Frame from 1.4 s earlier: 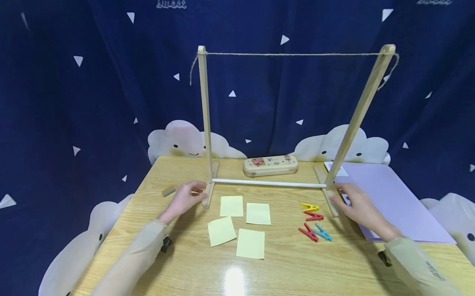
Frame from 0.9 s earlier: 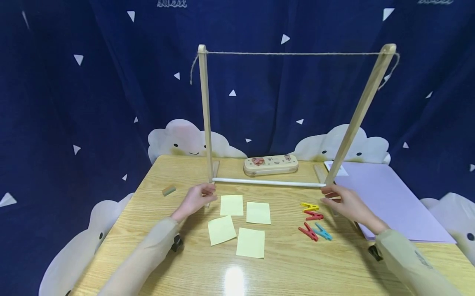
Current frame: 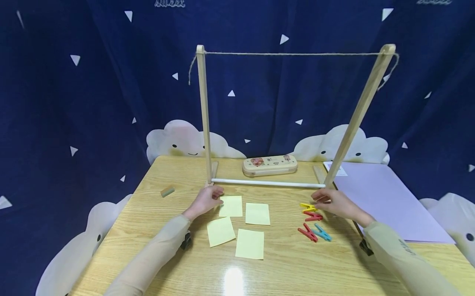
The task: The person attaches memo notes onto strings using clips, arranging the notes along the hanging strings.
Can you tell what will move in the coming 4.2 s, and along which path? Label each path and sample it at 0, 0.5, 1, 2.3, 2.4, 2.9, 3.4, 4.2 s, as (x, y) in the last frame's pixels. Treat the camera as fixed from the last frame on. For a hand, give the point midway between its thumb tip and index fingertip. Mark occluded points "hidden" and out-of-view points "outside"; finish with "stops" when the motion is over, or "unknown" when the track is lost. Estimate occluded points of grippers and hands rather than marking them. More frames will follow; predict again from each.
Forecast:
pale yellow memo note: (231, 206) (231, 206) (231, 206) (232, 205) (232, 205) (228, 204) (230, 196) (229, 170)
yellow clothespin: (310, 207) (310, 207) (309, 207) (303, 202) (303, 201) (304, 201) (303, 198) (295, 175)
left hand: (225, 196) (225, 198) (224, 199) (224, 200) (224, 199) (224, 193) (225, 186) (222, 160)
right hand: (315, 201) (312, 204) (311, 205) (301, 204) (301, 203) (302, 197) (301, 194) (296, 171)

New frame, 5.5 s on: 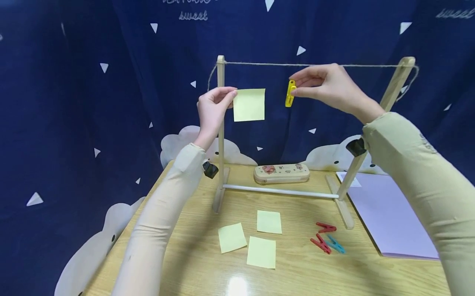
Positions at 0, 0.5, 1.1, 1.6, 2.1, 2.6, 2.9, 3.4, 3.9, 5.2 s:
pale yellow memo note: (249, 105) (247, 91) (246, 89) (246, 89) (246, 89) (245, 89) stops
yellow clothespin: (290, 93) (272, 62) (255, 47) (251, 51) (248, 57) (249, 60) (247, 60) stops
left hand: (238, 90) (237, 76) (236, 73) (236, 74) (235, 75) (234, 74) (234, 73) (234, 70) (234, 69) (230, 73)
right hand: (294, 87) (277, 54) (259, 39) (254, 42) (251, 47) (251, 51) (250, 52) stops

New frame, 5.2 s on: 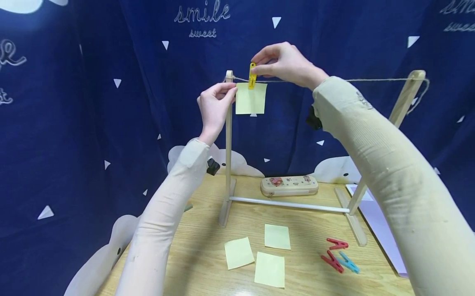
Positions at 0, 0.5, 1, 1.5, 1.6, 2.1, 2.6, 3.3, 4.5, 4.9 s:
left hand: (238, 86) (238, 94) (240, 104) (246, 129) (249, 136) (256, 162) (264, 185) (269, 219) (270, 228) (268, 224)
right hand: (254, 67) (255, 69) (268, 67) (296, 98) (301, 108) (317, 156) (327, 194) (333, 230) (335, 234) (333, 240)

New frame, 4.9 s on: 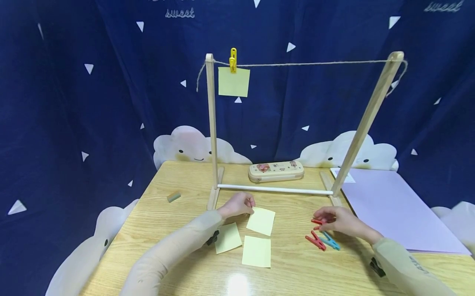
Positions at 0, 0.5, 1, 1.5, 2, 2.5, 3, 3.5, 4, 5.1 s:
pale yellow memo note: (260, 221) (259, 220) (261, 215) (262, 208) (265, 190) (275, 164) (278, 121) (276, 100) (274, 89) (270, 90)
red clothespin: (318, 224) (316, 221) (321, 217) (319, 211) (314, 198) (315, 167) (315, 103) (303, 66) (285, 49) (274, 53)
left hand: (255, 210) (254, 209) (256, 203) (258, 196) (261, 179) (267, 151) (268, 110) (266, 88) (262, 78) (260, 78)
right hand: (317, 222) (314, 222) (317, 212) (318, 207) (313, 193) (317, 162) (318, 100) (307, 60) (289, 41) (277, 45)

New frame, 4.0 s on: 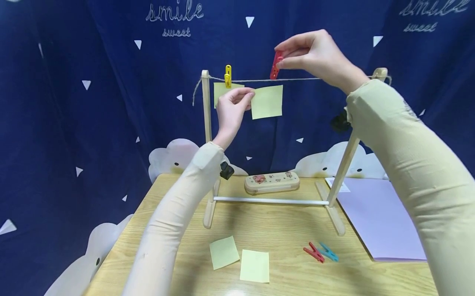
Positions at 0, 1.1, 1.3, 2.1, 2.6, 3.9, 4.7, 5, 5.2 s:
red clothespin: (277, 65) (267, 68) (267, 71) (265, 76) (264, 78) stops
left hand: (256, 92) (254, 91) (253, 92) (253, 89) (253, 88) (253, 89) (250, 96) (249, 100) (247, 106)
right hand: (281, 57) (269, 61) (268, 64) (268, 67) (266, 69) (266, 71) (272, 69) (281, 68) (291, 75)

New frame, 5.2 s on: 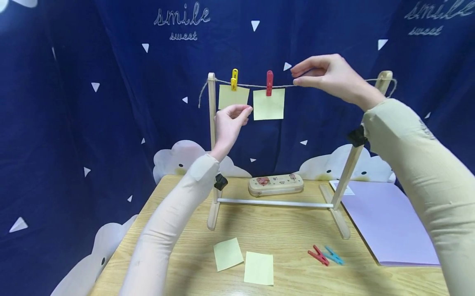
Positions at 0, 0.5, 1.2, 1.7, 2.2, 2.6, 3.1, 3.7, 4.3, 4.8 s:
pale yellow memo note: (229, 254) (229, 254) (229, 254) (229, 254) (229, 254) (229, 252) (230, 253) (226, 245) (226, 240) (236, 233)
blue clothespin: (334, 256) (334, 256) (334, 256) (334, 256) (334, 256) (334, 256) (333, 253) (331, 250) (332, 247) (336, 238)
left hand: (252, 108) (251, 141) (256, 194) (241, 221) (237, 237) (237, 241) (237, 239) (234, 231) (233, 224) (236, 217)
right hand: (296, 78) (317, 133) (323, 206) (327, 228) (329, 235) (329, 238) (330, 247) (326, 248) (327, 245) (331, 232)

